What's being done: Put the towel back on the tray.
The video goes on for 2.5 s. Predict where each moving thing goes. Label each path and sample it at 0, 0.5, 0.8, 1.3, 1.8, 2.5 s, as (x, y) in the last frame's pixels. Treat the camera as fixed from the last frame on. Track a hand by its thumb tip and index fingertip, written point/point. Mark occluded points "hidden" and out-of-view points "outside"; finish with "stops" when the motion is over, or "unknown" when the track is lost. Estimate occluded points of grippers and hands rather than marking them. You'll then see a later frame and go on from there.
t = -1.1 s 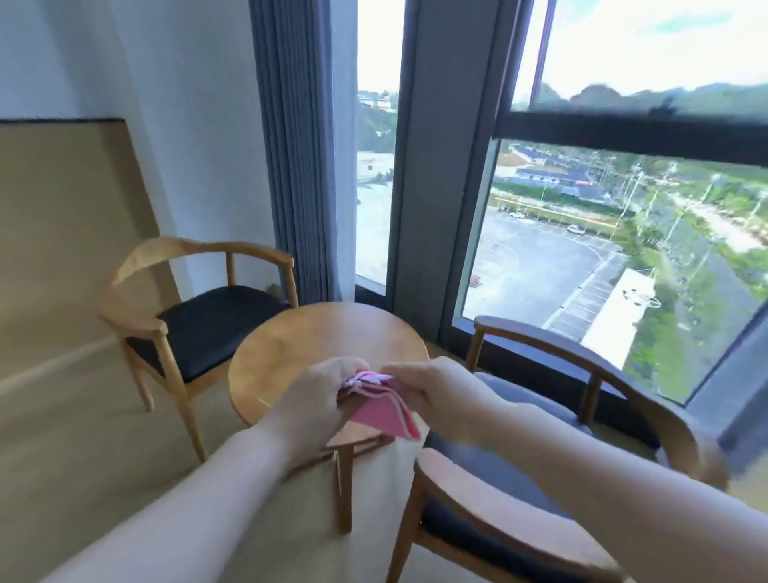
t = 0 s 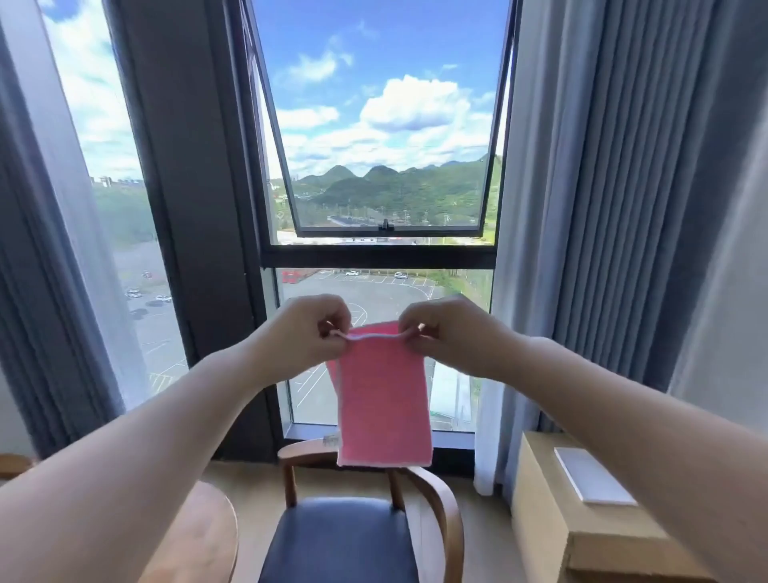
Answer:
pink towel: (383, 397) (434, 388) (526, 378) (644, 313) (645, 271) (625, 377)
left hand: (338, 344)/(342, 342) (395, 355)/(393, 347) (532, 324)/(523, 321) (624, 263)/(629, 262) (608, 265)/(621, 244) (601, 382)/(592, 362)
right hand: (409, 337)/(400, 335) (448, 330)/(460, 334) (524, 321)/(529, 324) (671, 314)/(661, 307) (692, 271)/(706, 259) (660, 374)/(644, 356)

